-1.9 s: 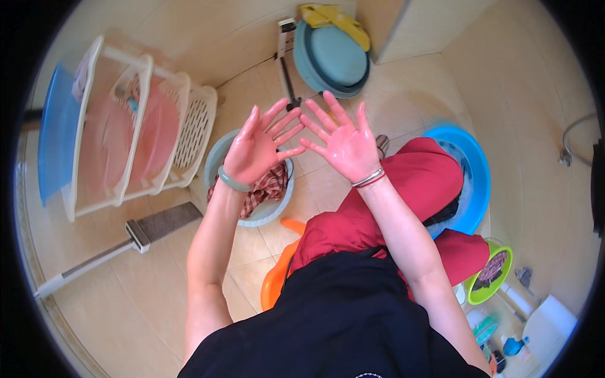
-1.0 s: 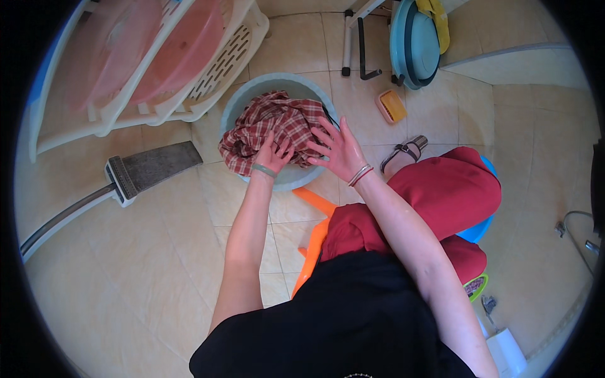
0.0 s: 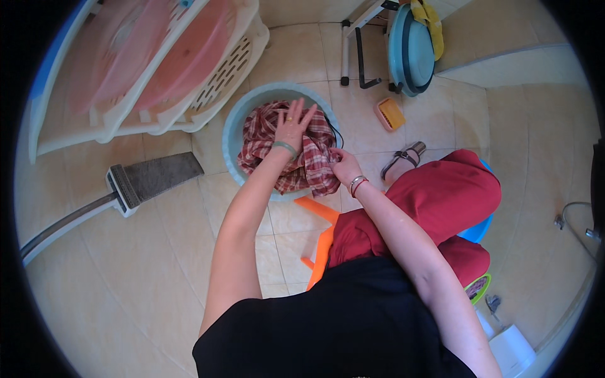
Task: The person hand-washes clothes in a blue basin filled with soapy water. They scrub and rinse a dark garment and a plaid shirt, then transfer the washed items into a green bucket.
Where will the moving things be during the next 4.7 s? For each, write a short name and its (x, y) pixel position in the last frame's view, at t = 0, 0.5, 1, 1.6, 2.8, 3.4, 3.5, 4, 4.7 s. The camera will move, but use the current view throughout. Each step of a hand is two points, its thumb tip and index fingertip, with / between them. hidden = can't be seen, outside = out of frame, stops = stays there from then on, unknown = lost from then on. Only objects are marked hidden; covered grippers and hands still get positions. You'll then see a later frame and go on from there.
red plaid shirt: (288, 149) (281, 157) (288, 171) (295, 199) (559, 241) (519, 262) (515, 253) (506, 218) (480, 199)
black garment with thin straps: (334, 132) (303, 132) (299, 132) (289, 146) (583, 209) (527, 243) (520, 235) (502, 198) (474, 180)
left hand: (295, 130)/(313, 105) (299, 145)/(300, 137) (310, 187)/(305, 173) (258, 134)/(272, 133) (588, 131)/(578, 132) (529, 213)/(522, 226) (516, 204)/(508, 214) (465, 182)/(464, 164) (444, 192)/(454, 190)
right hand: (326, 163)/(330, 149) (319, 168)/(331, 150) (311, 156)/(311, 152) (305, 174)/(298, 157) (564, 228)/(570, 228) (501, 264)/(506, 256) (494, 254)/(499, 246) (474, 204)/(488, 205) (443, 199)/(452, 188)

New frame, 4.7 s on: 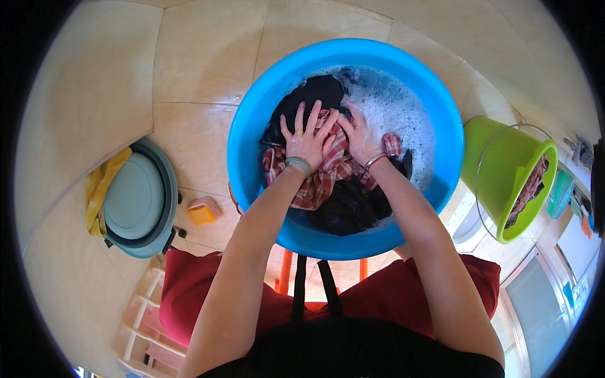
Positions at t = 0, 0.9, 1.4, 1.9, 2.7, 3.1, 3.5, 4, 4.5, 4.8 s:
red plaid shirt: (321, 168) (326, 162) (320, 217) (332, 223) (306, 202) stops
black garment with thin straps: (307, 102) (333, 88) (335, 137) (331, 182) (315, 175) (300, 165) (332, 188) (358, 157) (371, 144) (360, 127)
dark wet garment: (352, 206) (352, 206) (352, 206) (352, 206) (365, 156) (376, 192) (371, 190) (404, 209) stops
left hand: (332, 136)/(336, 113) (322, 123)/(330, 92) (330, 152)/(308, 120) (336, 200)/(318, 167) (318, 191)/(311, 170) (276, 159)/(278, 148) (300, 195)/(313, 161) (321, 188)/(344, 156) (346, 154)/(326, 127) (305, 138)/(302, 131)
right hand: (348, 133)/(333, 111) (350, 116)/(342, 104) (348, 195)/(341, 192) (334, 234)/(330, 225) (378, 173)/(377, 153) (369, 219)/(358, 209) (355, 213)/(348, 201) (404, 149)/(404, 135) (393, 162)/(409, 124) (402, 141)/(417, 124)

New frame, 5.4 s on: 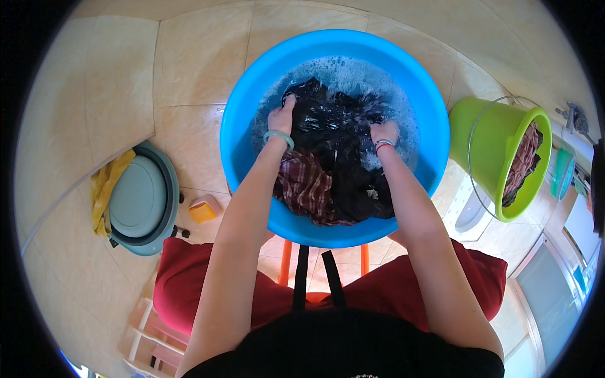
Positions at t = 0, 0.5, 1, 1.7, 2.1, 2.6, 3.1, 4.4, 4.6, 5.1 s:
black garment with thin straps: (329, 115) (343, 129) (339, 170) (356, 189) (351, 182) (345, 183) (340, 183) (335, 180) (364, 185) (345, 184)
left hand: (292, 95)/(293, 108) (332, 124)/(356, 128) (328, 171)/(357, 166) (332, 184)/(341, 170) (330, 183)/(353, 176) (330, 188)/(355, 182) (335, 192)/(361, 185) (313, 180)/(343, 179) (329, 188)/(359, 179) (336, 184)/(333, 172)
right hand: (364, 116)/(377, 123) (338, 157)/(355, 154) (335, 158)/(345, 165) (382, 176)/(380, 162) (349, 184)/(359, 188) (349, 177)/(359, 185) (351, 168)/(359, 179) (324, 194)/(337, 200) (383, 142)/(386, 152) (372, 180)/(374, 168)

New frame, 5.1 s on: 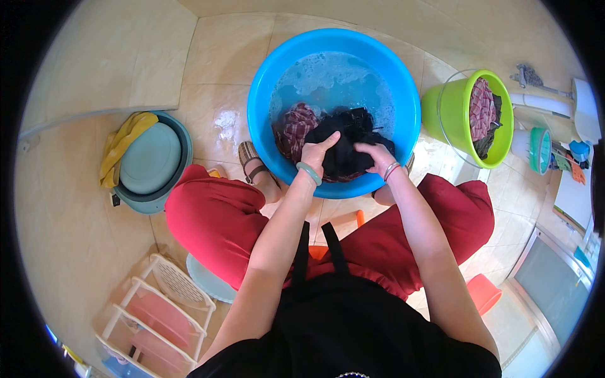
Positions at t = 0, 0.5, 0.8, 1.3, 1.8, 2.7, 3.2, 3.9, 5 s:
black garment with thin straps: (342, 144) (343, 130) (340, 127) (339, 126) (338, 127) (339, 126) (340, 125) (343, 130) (348, 131)
left hand: (336, 137)/(332, 133) (325, 129)/(339, 138) (328, 131)/(346, 134) (328, 132)/(340, 135) (326, 129)/(342, 134) (327, 130)/(345, 132) (325, 128)/(345, 132) (333, 135)/(351, 136) (340, 131)/(359, 132)
right hand: (364, 137)/(365, 136) (334, 140)/(346, 145) (339, 128)/(351, 138) (342, 127)/(351, 139) (334, 135)/(345, 146) (338, 130)/(348, 141) (335, 134)/(346, 144) (347, 119)/(354, 131) (353, 111)/(360, 122)

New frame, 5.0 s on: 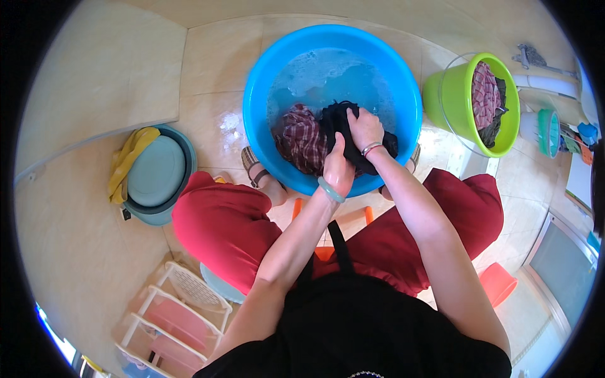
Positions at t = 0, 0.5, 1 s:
black garment with thin straps: (344, 130) (355, 127) (330, 100)
left hand: (335, 132)/(355, 130) (316, 119)/(341, 114) (306, 98)/(282, 86)
right hand: (347, 109)/(356, 119) (375, 96)/(376, 103) (357, 97)/(375, 79)

